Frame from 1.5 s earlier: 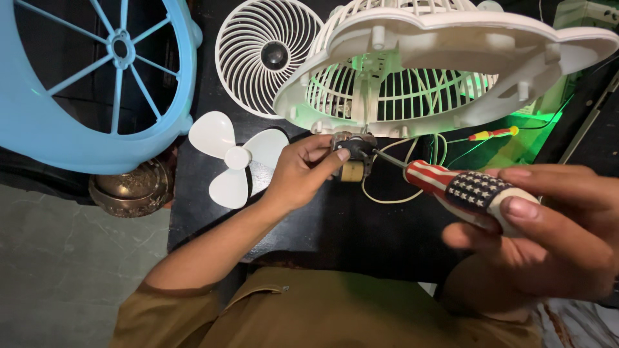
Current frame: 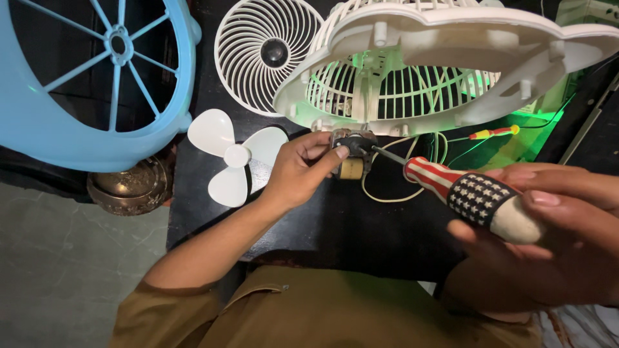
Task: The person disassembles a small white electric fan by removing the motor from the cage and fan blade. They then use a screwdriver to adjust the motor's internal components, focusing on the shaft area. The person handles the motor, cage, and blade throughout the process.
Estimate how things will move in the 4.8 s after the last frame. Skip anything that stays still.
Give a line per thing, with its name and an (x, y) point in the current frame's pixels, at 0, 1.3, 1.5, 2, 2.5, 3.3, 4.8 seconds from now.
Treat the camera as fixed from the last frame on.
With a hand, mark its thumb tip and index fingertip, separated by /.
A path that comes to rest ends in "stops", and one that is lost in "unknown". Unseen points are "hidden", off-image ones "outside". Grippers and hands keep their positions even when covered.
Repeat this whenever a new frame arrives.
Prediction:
stars-and-stripes handled screwdriver: (458, 190) (459, 194) (457, 187) (454, 189) (493, 204) (432, 188) (425, 191)
left hand: (343, 152)/(348, 142) (342, 151)/(347, 141) (343, 152)/(348, 144) (344, 153)/(349, 141) (344, 153)/(348, 139) (349, 160)/(352, 147) (350, 164)/(356, 149)
right hand: (471, 206)/(550, 184) (457, 232)/(521, 196) (464, 226)/(514, 200) (439, 208)/(509, 189) (461, 221)/(531, 198) (431, 218)/(502, 201) (437, 219)/(481, 202)

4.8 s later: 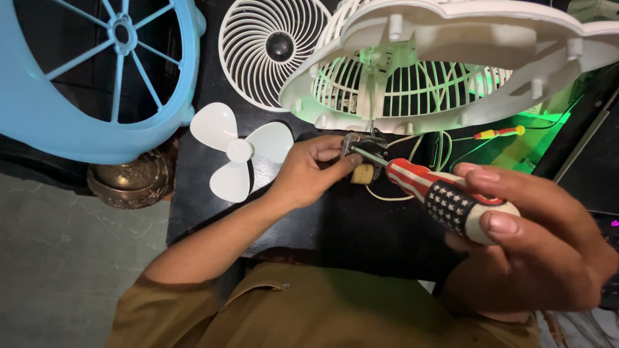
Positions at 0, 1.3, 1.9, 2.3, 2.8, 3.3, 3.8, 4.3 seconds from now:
stars-and-stripes handled screwdriver: (435, 191) (494, 184) (476, 178) (470, 178) (468, 182) (459, 187) (456, 192) (464, 180)
small metal fan motor: (364, 157) (355, 145) (356, 144) (354, 144) (356, 144) stops
left hand: (355, 162)/(360, 146) (345, 146)/(349, 136) (344, 144)/(347, 134) (345, 145)/(347, 132) (346, 148)/(347, 133) (346, 148)/(347, 131) (348, 145)/(351, 139) (349, 144)/(351, 143)
right hand: (446, 220)/(494, 204) (470, 210)/(554, 196) (484, 199)/(561, 194) (491, 196)/(560, 194) (500, 204)/(559, 206) (505, 197)/(539, 172) (470, 219)/(535, 208) (470, 215)/(550, 166)

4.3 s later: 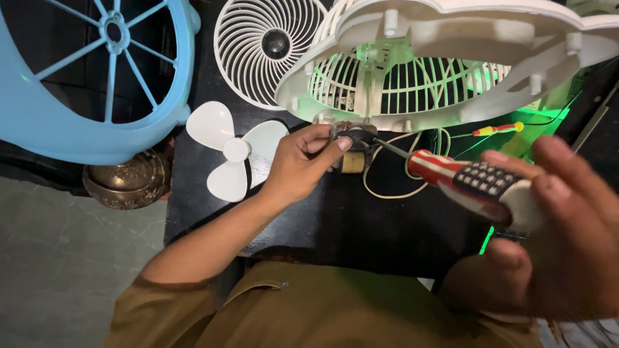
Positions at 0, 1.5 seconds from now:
right hand: (467, 212)/(545, 161) (476, 230)/(542, 199)

